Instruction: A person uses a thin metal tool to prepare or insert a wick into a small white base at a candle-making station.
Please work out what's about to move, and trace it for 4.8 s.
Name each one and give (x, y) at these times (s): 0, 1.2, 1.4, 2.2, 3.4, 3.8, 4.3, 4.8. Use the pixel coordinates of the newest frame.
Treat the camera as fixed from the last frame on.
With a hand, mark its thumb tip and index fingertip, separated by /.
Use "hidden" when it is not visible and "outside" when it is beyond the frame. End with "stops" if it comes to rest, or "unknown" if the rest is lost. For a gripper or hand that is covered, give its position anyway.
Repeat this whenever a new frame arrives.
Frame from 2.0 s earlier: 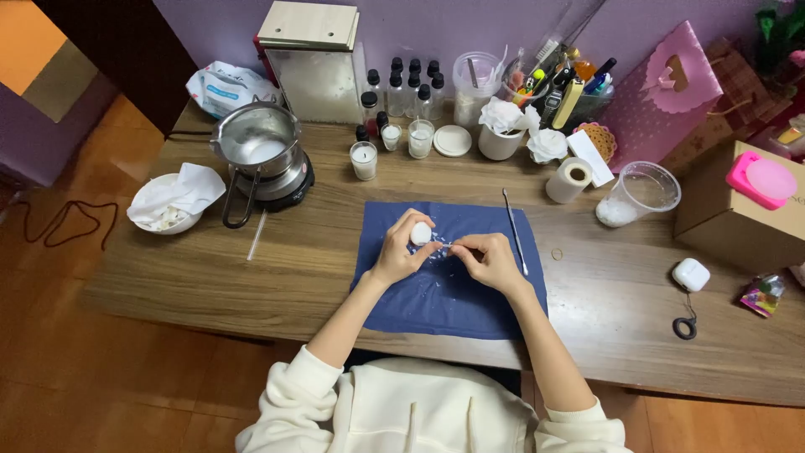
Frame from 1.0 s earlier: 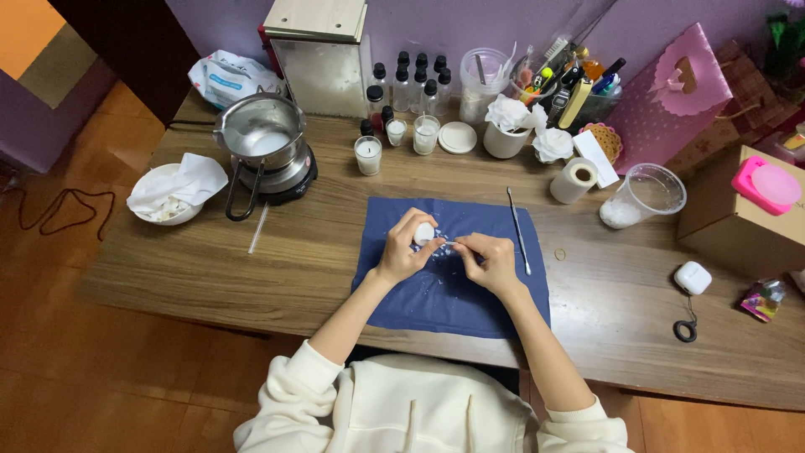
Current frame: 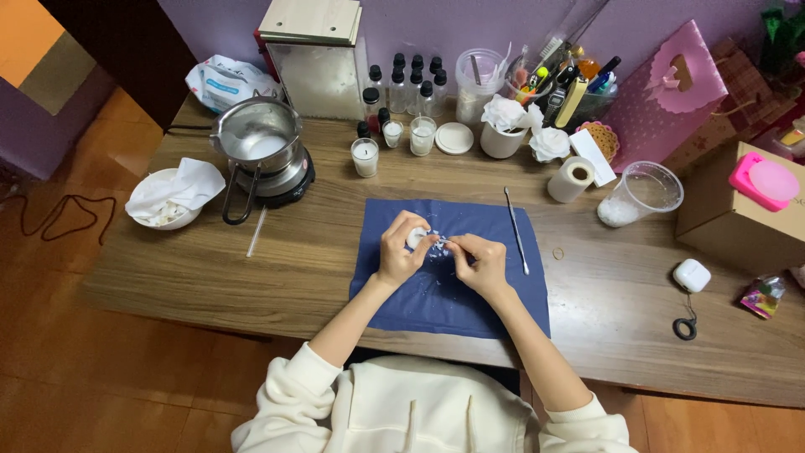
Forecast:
small white wax candle: (416, 237) (416, 216) (416, 216) (423, 218) (424, 224) stops
thin metal carving tool: (465, 248) (481, 236) (476, 237) (476, 236) (469, 246) stops
left hand: (438, 232)/(428, 231) (411, 218)/(423, 193) (444, 237)/(424, 194) (440, 238)/(431, 197) (448, 237)/(432, 215) (446, 236)/(430, 221) (445, 234)/(428, 230) (446, 235)/(432, 223)
right hand: (447, 239)/(447, 245) (468, 231)/(470, 235) (463, 235)/(467, 239) (463, 229)/(461, 234) (453, 239)/(453, 246) stops

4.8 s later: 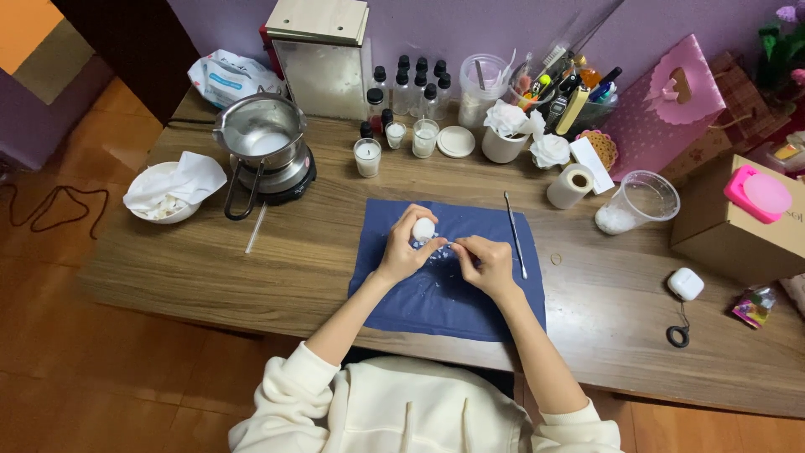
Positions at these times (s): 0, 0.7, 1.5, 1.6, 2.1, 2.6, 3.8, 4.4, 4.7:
left hand: (447, 236)/(433, 225) (448, 239)/(432, 224) (447, 238)/(428, 221) (446, 237)/(429, 220) (444, 233)/(431, 231) (446, 236)/(433, 219) (437, 225)/(432, 224) (429, 228)/(434, 221) (431, 228)/(434, 233)
right hand: (453, 242)/(455, 249) (452, 242)/(454, 251) (454, 242)/(455, 251) (456, 240)/(455, 250) (456, 240)/(456, 249) (455, 240)/(456, 248) (455, 241)/(464, 246) (465, 234)/(468, 236) (454, 235)/(454, 230)

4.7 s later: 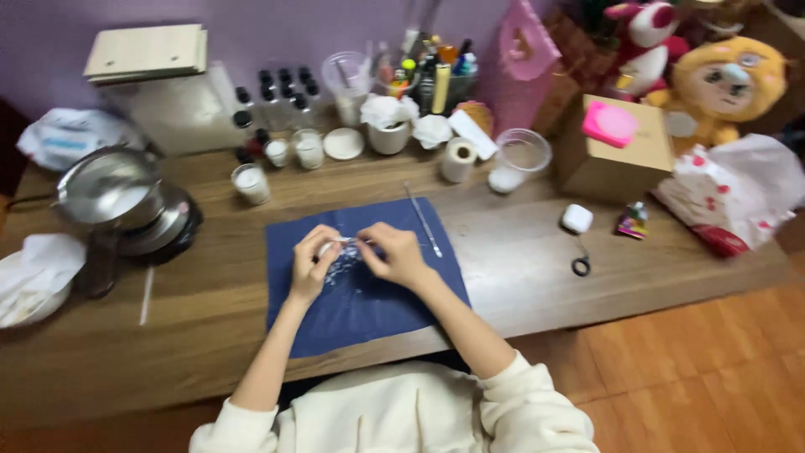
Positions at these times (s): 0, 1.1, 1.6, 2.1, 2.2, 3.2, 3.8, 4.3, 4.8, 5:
pink and purple snack packet: (631, 220) (627, 226) (620, 234) (639, 229) (638, 226) (654, 210) (619, 220) stops
right hand: (360, 244)/(358, 239) (618, 233)/(636, 215) (605, 234)/(635, 229) (638, 219)/(646, 219) (658, 220)/(657, 220) (649, 212)/(647, 209) (535, 228)/(542, 217) (465, 442)/(462, 435) unknown

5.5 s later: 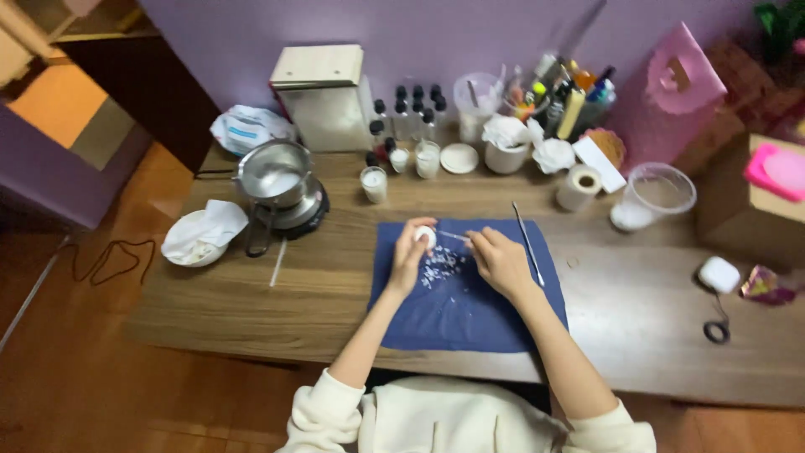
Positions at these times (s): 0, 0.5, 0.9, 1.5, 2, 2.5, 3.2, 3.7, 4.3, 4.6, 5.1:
thin metal carving tool: (475, 242) (483, 249) (485, 246) (480, 254) (478, 256) (480, 258) (476, 263) (478, 260) (477, 259) (480, 258) (484, 258)
left hand: (429, 233)/(433, 224) (447, 242)/(438, 222) (444, 236)/(435, 217) (458, 256)/(440, 227) (455, 250)/(442, 241) (459, 258)/(439, 235) (456, 256)/(441, 241) (455, 252)/(439, 241) (455, 253)/(442, 236) (454, 251)/(441, 247) (456, 255)/(437, 240)
right hand: (467, 243)/(466, 241) (461, 247)/(481, 254) (470, 242)/(487, 255) (464, 248)/(481, 265) (460, 249)/(476, 269) (462, 251)/(482, 274) (458, 256)/(473, 270) stops

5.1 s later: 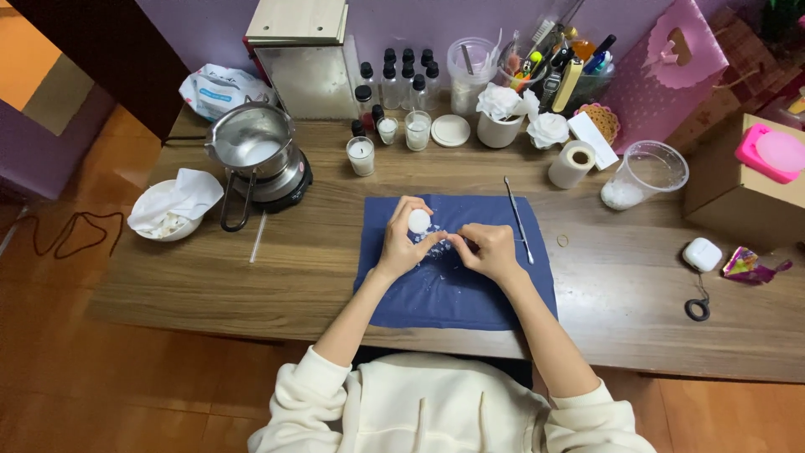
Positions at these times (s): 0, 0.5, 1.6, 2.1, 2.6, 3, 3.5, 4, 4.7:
left hand: (448, 232)/(429, 217) (448, 231)/(430, 220) (445, 229)/(429, 220) (444, 227)/(426, 233) (447, 231)/(428, 221) (445, 230)/(429, 233) (447, 231)/(430, 222) (447, 231)/(430, 231) (446, 232)/(431, 235)

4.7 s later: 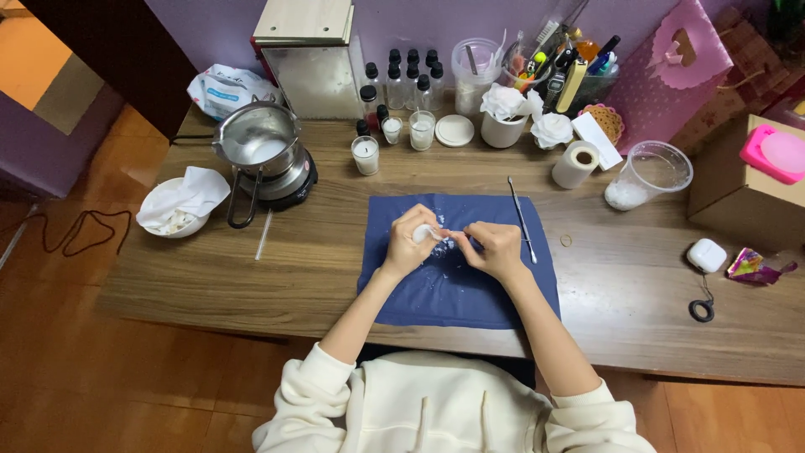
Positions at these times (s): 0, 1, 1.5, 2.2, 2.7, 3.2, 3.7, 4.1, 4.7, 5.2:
small white wax candle: (423, 233) (422, 227) (420, 228) (416, 217) (413, 220) (412, 223) (423, 217) (422, 210) (422, 214) (428, 221)
left hand: (450, 230)/(435, 233) (451, 231)/(434, 225) (449, 227)/(433, 228) (420, 225)/(421, 203) (434, 222)/(427, 204) (437, 222)/(430, 202) (433, 223)/(420, 203) (410, 200)/(433, 201) (436, 218)/(436, 200) (450, 237)/(432, 210)
right hand: (452, 231)/(468, 239) (451, 231)/(468, 240) (455, 228)/(468, 234) (451, 233)/(463, 235) (460, 220)/(471, 224) (463, 218)/(472, 221) (463, 217)/(465, 221) (464, 219)/(459, 221) (464, 220)/(467, 224) (452, 231)/(457, 239)

